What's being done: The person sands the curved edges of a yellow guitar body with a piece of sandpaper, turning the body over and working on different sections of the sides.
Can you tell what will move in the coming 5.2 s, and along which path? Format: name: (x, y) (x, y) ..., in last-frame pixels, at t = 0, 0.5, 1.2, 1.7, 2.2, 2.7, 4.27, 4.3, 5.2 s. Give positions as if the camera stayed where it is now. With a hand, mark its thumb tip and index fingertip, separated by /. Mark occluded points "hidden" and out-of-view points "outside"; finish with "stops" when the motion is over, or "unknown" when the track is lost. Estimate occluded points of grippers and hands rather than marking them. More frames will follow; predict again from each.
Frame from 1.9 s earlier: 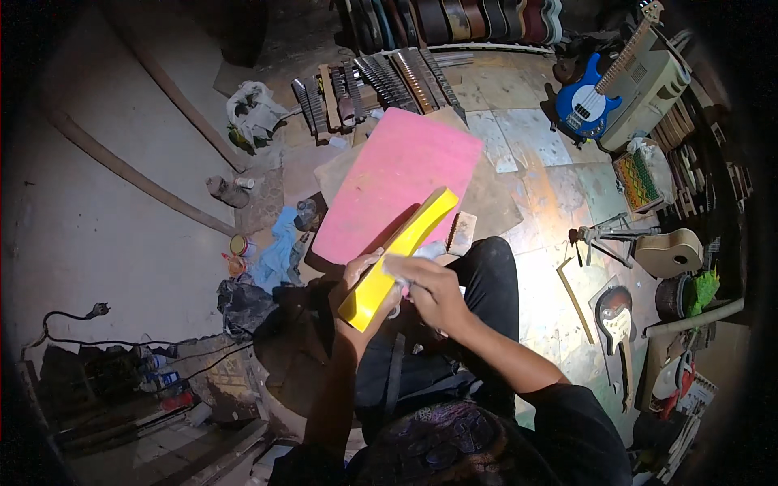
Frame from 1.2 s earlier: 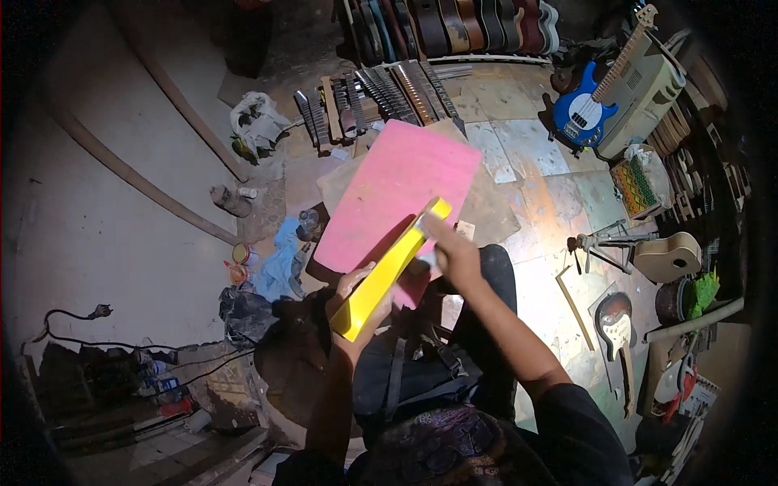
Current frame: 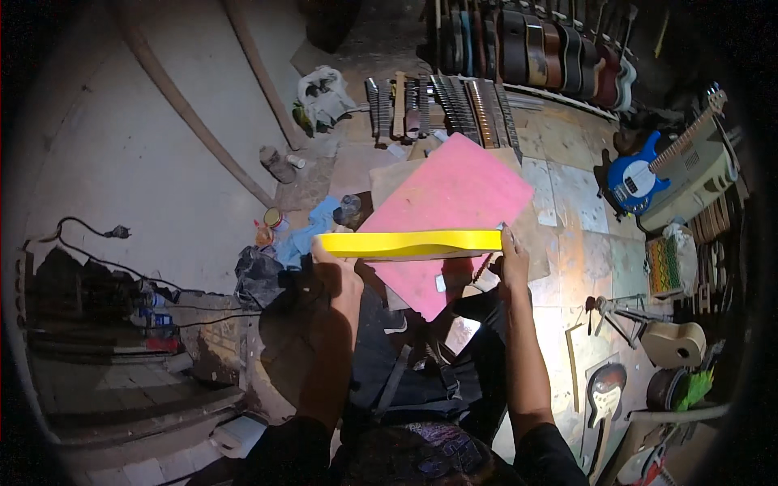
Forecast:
yellow guitar body: (410, 244) (403, 246) (406, 248) (419, 260) (420, 262) (417, 260) (408, 249) (409, 249) (412, 257)
small piece of sandpaper: (503, 231) (493, 227) (501, 231) (485, 240) (493, 230) (496, 227) (442, 234) (439, 236) (487, 222)
left hand: (314, 236)/(325, 230) (309, 243)/(313, 239) (445, 259)/(441, 226) (458, 259)/(451, 233) (460, 256)/(451, 233) (461, 255)/(450, 232) (450, 238)/(439, 219) (448, 238)/(438, 219) (460, 248)/(447, 226)
right hand: (504, 229)/(498, 227) (492, 228)/(486, 228) (497, 248)/(498, 230) (484, 274)/(485, 240) (486, 266)/(485, 237) (499, 257)/(497, 225) (464, 257)/(451, 226) (458, 261)/(441, 231) (495, 250)/(487, 220)

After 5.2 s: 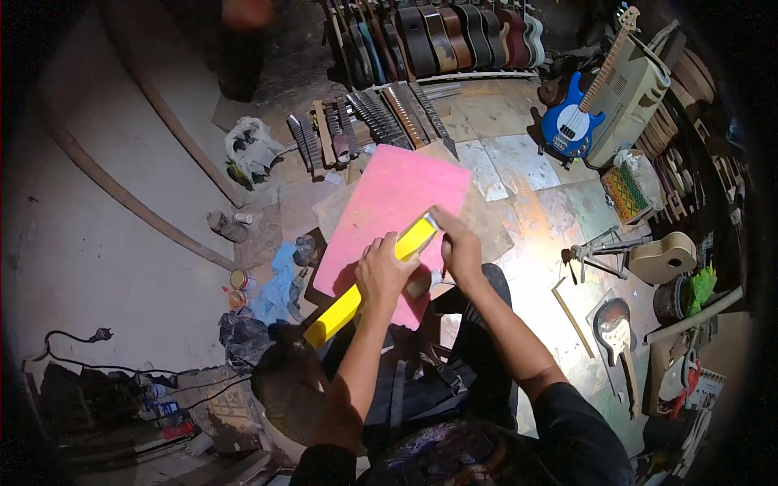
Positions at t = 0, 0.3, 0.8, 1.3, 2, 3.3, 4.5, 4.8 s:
small piece of sandpaper: (430, 220) (438, 212) (456, 213) (433, 219) (419, 237) (418, 234) (410, 231) (400, 232)
right hand: (447, 243)/(430, 219) (451, 238)/(437, 213) (461, 228)/(451, 208) (448, 245)/(430, 224) (444, 250)/(423, 236) (443, 248)/(422, 230) (438, 241)/(419, 221) (424, 250)/(400, 233)

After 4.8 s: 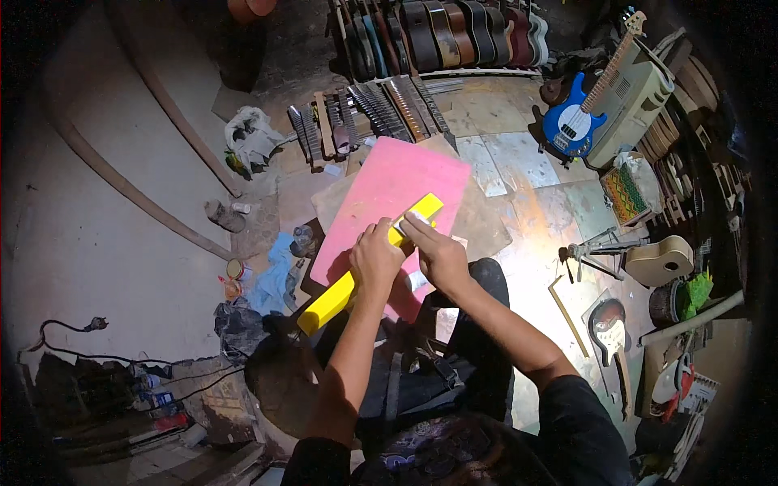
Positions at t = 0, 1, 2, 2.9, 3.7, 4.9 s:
yellow guitar body: (370, 262) (378, 250) (369, 246) (369, 254) (376, 250) (413, 230)
small piece of sandpaper: (405, 224) (430, 211) (431, 202) (424, 201) (399, 217) (396, 243)
left hand: (407, 240)/(388, 223) (430, 222)/(411, 209) (403, 234)/(382, 218) (405, 238)/(387, 224) (376, 275)/(357, 246) (390, 275)/(368, 264)
right hand: (428, 242)/(405, 224) (449, 235)/(432, 208) (415, 214)/(435, 188) (423, 235)/(415, 210) (420, 236)/(402, 212) (421, 268)/(397, 242)

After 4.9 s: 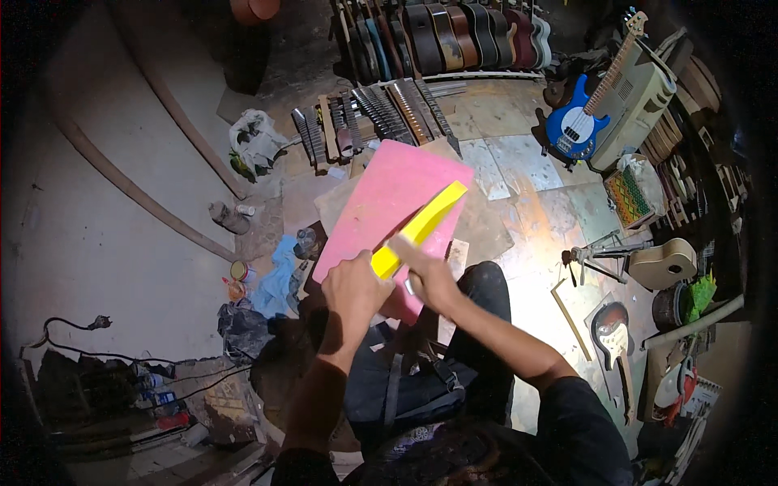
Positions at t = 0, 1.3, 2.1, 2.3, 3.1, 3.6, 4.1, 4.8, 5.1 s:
yellow guitar body: (411, 233) (419, 242) (418, 239) (415, 240) (414, 237) (400, 245) (394, 247) (405, 231) (406, 231)
small piece of sandpaper: (395, 245) (395, 263) (430, 215) (431, 220) (444, 252) (423, 246) (401, 239) (375, 260) (373, 262)
left hand: (388, 278)/(367, 267) (394, 292)/(376, 267) (398, 283)/(382, 257) (394, 282)/(377, 257) (390, 276)/(373, 256) (362, 291)/(352, 274) (365, 282)/(354, 273) (352, 253)/(368, 262) (350, 249)/(368, 252)
right hand: (419, 271)/(396, 245) (422, 284)/(394, 265) (447, 239)/(430, 212) (445, 242)/(431, 217) (448, 260)/(432, 222) (435, 265)/(416, 233) (423, 267)/(401, 238) (388, 295)/(373, 264) (394, 297)/(370, 268)

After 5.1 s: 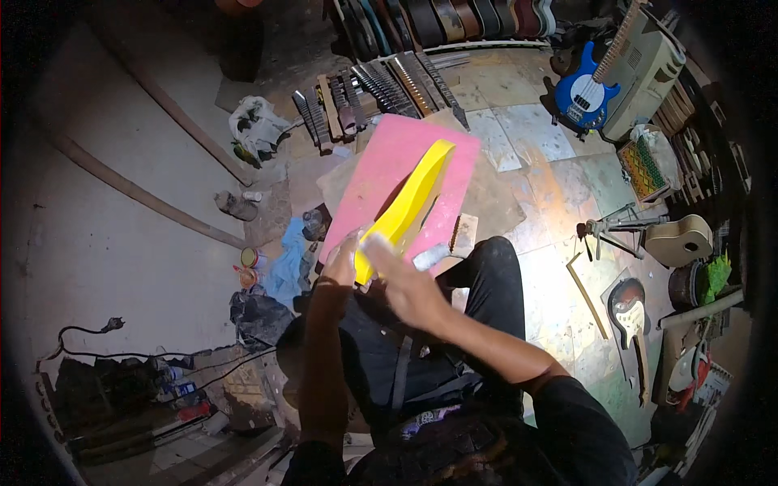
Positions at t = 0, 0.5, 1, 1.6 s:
small piece of sandpaper: (372, 244) (422, 159) (382, 205) (379, 221)
left hand: (349, 231)/(369, 233) (374, 260)/(363, 237) (360, 262)/(355, 237) (357, 263)/(352, 235)
right hand: (396, 279)/(368, 250) (434, 188)/(415, 159) (397, 218)/(381, 194) (397, 246)/(371, 227)

